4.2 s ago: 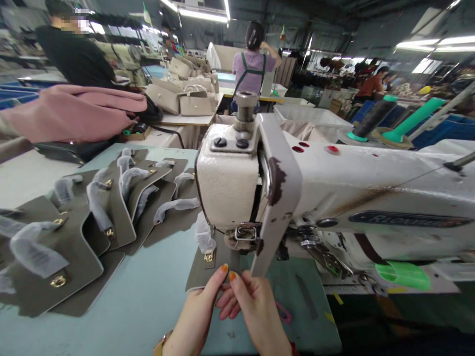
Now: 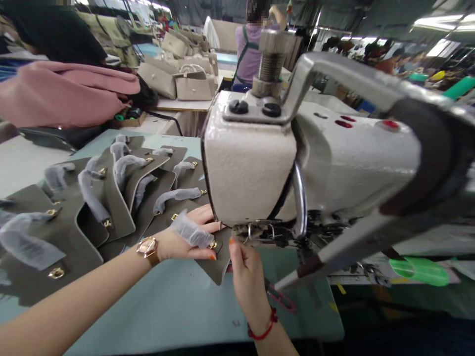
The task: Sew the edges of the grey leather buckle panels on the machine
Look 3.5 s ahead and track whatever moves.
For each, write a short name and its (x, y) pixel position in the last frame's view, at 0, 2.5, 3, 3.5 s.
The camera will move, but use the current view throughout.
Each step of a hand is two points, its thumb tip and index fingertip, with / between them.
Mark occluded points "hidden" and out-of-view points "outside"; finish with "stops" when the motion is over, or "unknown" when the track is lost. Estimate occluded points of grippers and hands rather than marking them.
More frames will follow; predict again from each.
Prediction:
grey leather buckle panel with wrapped handle: (204, 240) (188, 227) (180, 229) (173, 230)
right hand: (233, 242)/(230, 269) (239, 236)/(227, 254) (238, 237)/(227, 254) (233, 275)/(220, 297)

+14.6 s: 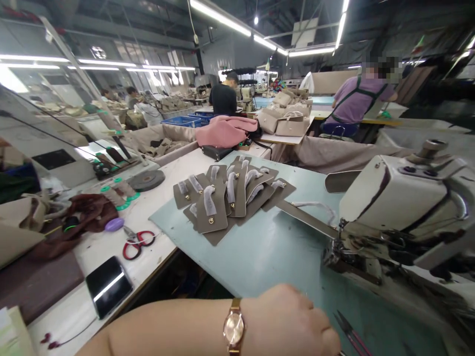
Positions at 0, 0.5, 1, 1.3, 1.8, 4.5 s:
grey leather buckle panel with wrapped handle: hidden outside outside outside outside (302, 242)
left hand: (328, 342)/(313, 340) outside (324, 339)/(326, 344) (327, 346)/(332, 355) outside (319, 261)/(311, 263)

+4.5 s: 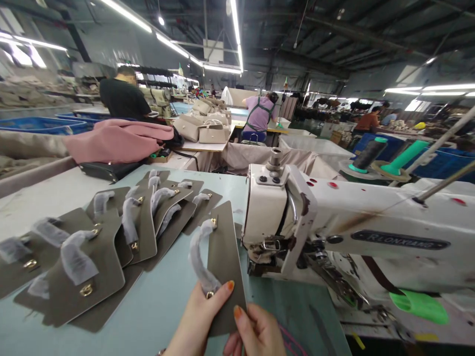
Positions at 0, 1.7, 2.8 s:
grey leather buckle panel with wrapped handle: (219, 262) (231, 239) (233, 234)
left hand: (233, 280)/(231, 281) (244, 261)/(245, 262) (244, 250)/(240, 259)
right hand: (234, 305)/(231, 330) (248, 264)/(240, 284) (236, 295)/(227, 317)

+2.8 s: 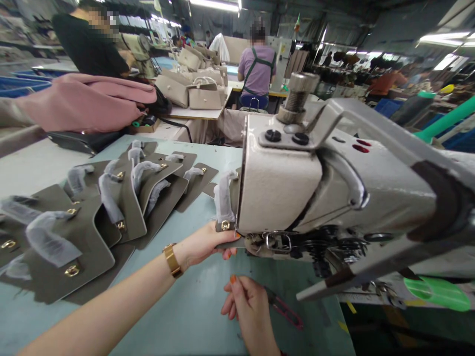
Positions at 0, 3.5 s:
grey leather buckle panel with wrapped handle: (210, 189) (100, 283)
grey leather buckle panel with wrapped handle: (229, 216) (206, 271)
pink thread snips: (286, 310) (241, 261)
left hand: (241, 236)/(236, 244) (129, 226)/(141, 213)
right hand: (233, 275)/(224, 295) (249, 274)/(247, 281)

